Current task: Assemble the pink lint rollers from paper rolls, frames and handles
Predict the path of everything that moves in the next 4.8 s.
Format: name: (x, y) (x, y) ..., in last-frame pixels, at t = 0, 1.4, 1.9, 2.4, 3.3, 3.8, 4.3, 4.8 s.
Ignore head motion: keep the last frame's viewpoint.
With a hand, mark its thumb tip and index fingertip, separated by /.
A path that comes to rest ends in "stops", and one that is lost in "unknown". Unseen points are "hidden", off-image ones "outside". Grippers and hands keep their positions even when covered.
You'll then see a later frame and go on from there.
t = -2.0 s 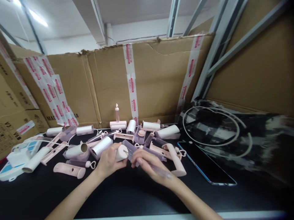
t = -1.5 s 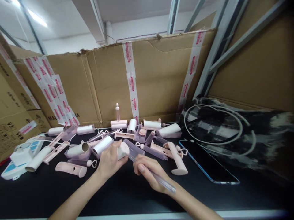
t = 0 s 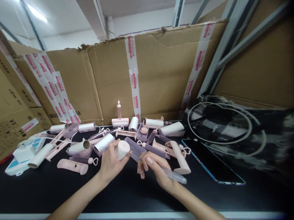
white paper roll: (121, 151) (128, 139) (130, 137) (137, 148) (122, 136) (118, 134) stops
clear-handled screwdriver: (166, 172) (166, 135) hidden hidden hidden hidden (168, 143) (167, 140)
pink roller frame with purple handle: (120, 121) (120, 121) (120, 121) (120, 121) (125, 119) (136, 157) (132, 139) (125, 168)
white paper roll: (120, 125) (120, 125) (120, 125) (120, 125) (127, 123) (138, 165) (122, 135) (118, 167)
translucent purple roller cover: hidden hidden hidden hidden hidden (140, 170) (129, 144) (129, 144)
translucent purple roller cover: (135, 149) (135, 149) (135, 149) (139, 160) (122, 145) (117, 140) stops
left hand: (128, 152)/(119, 141) (137, 143)/(134, 133) (140, 135)/(136, 126) (141, 160)/(144, 139) (122, 128)/(111, 118) (134, 166)/(130, 146) (119, 147)/(118, 136) (131, 155)/(124, 151)
right hand: (147, 157)/(148, 171) (149, 131)/(154, 137) (130, 121)/(126, 120) (161, 117)/(161, 123) (123, 115)/(124, 112) (128, 154)/(132, 142) (152, 150)/(148, 137) (168, 134)/(155, 135)

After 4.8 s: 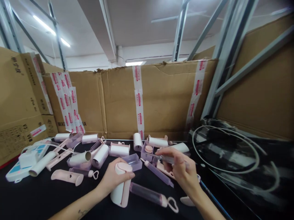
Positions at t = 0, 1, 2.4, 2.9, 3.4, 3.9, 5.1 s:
clear-handled screwdriver: (169, 159) (150, 187) (152, 193) (156, 193) (156, 173) (149, 169) hidden
pink roller frame with purple handle: (126, 186) (126, 182) (134, 179) (142, 175) (149, 186) stops
white paper roll: (119, 185) (119, 182) (126, 180) (121, 175) (116, 159) (117, 158) (121, 156)
round pink end cap: hidden hidden hidden (115, 156) (113, 188) (113, 188) (117, 194)
left hand: (133, 173)/(126, 167) (128, 170)/(123, 163) (128, 165)/(124, 160) (121, 158)/(122, 157) (123, 159)/(117, 148) (123, 159)/(117, 150) (119, 201)/(119, 187)
right hand: (170, 153)/(157, 153) (144, 179)/(140, 188) (138, 175)/(131, 175) (145, 171)/(141, 170) (145, 167)/(140, 163) (140, 163)/(135, 163) (160, 192)/(154, 184)

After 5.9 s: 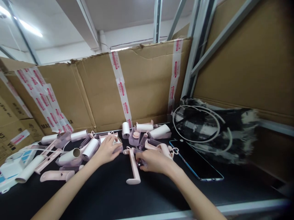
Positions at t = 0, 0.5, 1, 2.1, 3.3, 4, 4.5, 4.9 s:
clear-handled screwdriver: hidden (126, 153) (136, 165) hidden hidden hidden hidden hidden
pink roller frame with purple handle: (134, 166) (114, 160) (79, 171) (118, 160) (102, 169) (106, 163) (104, 157) (112, 177)
white paper roll: (116, 145) (116, 145) (116, 145) (116, 145) (116, 145) (116, 145) (116, 145) (109, 145)
left hand: (119, 147)/(123, 142) (124, 163)/(121, 154) (87, 179)/(91, 166) (113, 163)/(118, 159) (105, 155)/(109, 163) (101, 161)/(110, 153) (102, 152)/(107, 153) (104, 161)/(108, 158)
right hand: (144, 165)/(139, 162) (124, 162)/(117, 155) (138, 167)/(134, 159) (148, 138)/(141, 135) (119, 173)/(115, 169) (119, 163)/(119, 171) (126, 159)/(124, 163) (114, 141)/(115, 133)

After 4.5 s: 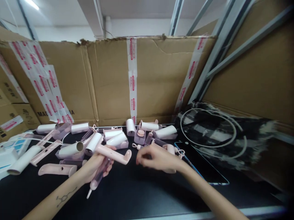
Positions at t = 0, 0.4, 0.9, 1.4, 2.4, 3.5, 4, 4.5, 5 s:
pink roller frame with purple handle: (112, 155) (119, 175) (115, 174) stops
white paper roll: (117, 140) (116, 141) (133, 155) (133, 157) (132, 155) (132, 154) (129, 146) (132, 147) (133, 145)
round pink end cap: hidden hidden hidden hidden (135, 141) (133, 145) (117, 142) (119, 149) (119, 145)
left hand: (111, 149)/(114, 150) (110, 158)/(114, 155) (128, 168)/(123, 143) (136, 161)/(133, 148) (135, 161)/(133, 146) (136, 163)/(132, 144) (124, 141)/(126, 136) (124, 142)/(127, 141) (123, 140)/(125, 140)
right hand: (138, 159)/(135, 163) (123, 138)/(123, 130) (132, 147)/(125, 137) (122, 142)/(118, 142) (134, 141)/(132, 143) (132, 143)/(128, 142) (146, 137)/(143, 132) (145, 141)/(141, 136) (147, 141)/(141, 136)

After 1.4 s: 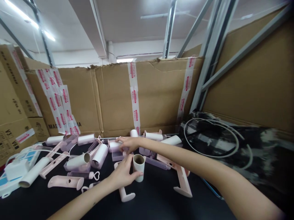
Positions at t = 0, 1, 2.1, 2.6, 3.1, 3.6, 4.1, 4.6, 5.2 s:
white paper roll: (139, 168) (138, 168) (138, 167) (133, 158) (136, 158) (137, 157) (133, 155) (136, 160) (137, 154)
round pink end cap: hidden (140, 152) (138, 156) (122, 153) (125, 160) (125, 156) (120, 155) hidden hidden
left hand: (142, 173)/(139, 159) (141, 173)/(138, 157) (142, 175)/(138, 155) (130, 152)/(131, 147) (130, 153)/(132, 152) (129, 151)/(130, 151) (126, 149)/(126, 148) (127, 157)/(129, 158) (130, 150)/(134, 150)
right hand: (128, 154)/(124, 153) (139, 152)/(137, 154) (137, 154)/(133, 153) (151, 148)/(147, 142) (150, 151)/(145, 146) (151, 151)/(145, 146) (148, 155)/(144, 144) (147, 162)/(147, 145) (151, 157)/(149, 141)

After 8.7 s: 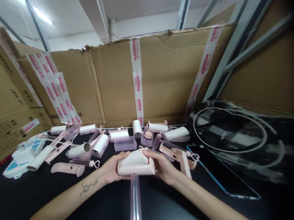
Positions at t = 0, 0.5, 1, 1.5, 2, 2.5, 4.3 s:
pink roller frame with purple handle: (136, 170) (133, 168) (132, 159) (124, 136) (133, 157) (130, 152) (110, 119)
white paper roll: (135, 159) (131, 159) (132, 151) (128, 141) (139, 162) (131, 160) (114, 124)
translucent purple roller cover: (125, 144) (125, 144) (125, 144) (126, 149) (140, 168) (132, 168) (113, 127)
left hand: (129, 151)/(132, 155) (128, 153)/(129, 153) (121, 144)/(129, 145) (121, 153)/(121, 147) (129, 171)/(126, 147) (124, 169)/(120, 140) (108, 129)/(108, 116)
right hand: (142, 151)/(141, 156) (143, 152)/(146, 157) (140, 161)/(139, 145) (134, 127)/(136, 133) (143, 147)/(140, 150) (145, 148)/(138, 150) (113, 137)/(112, 130)

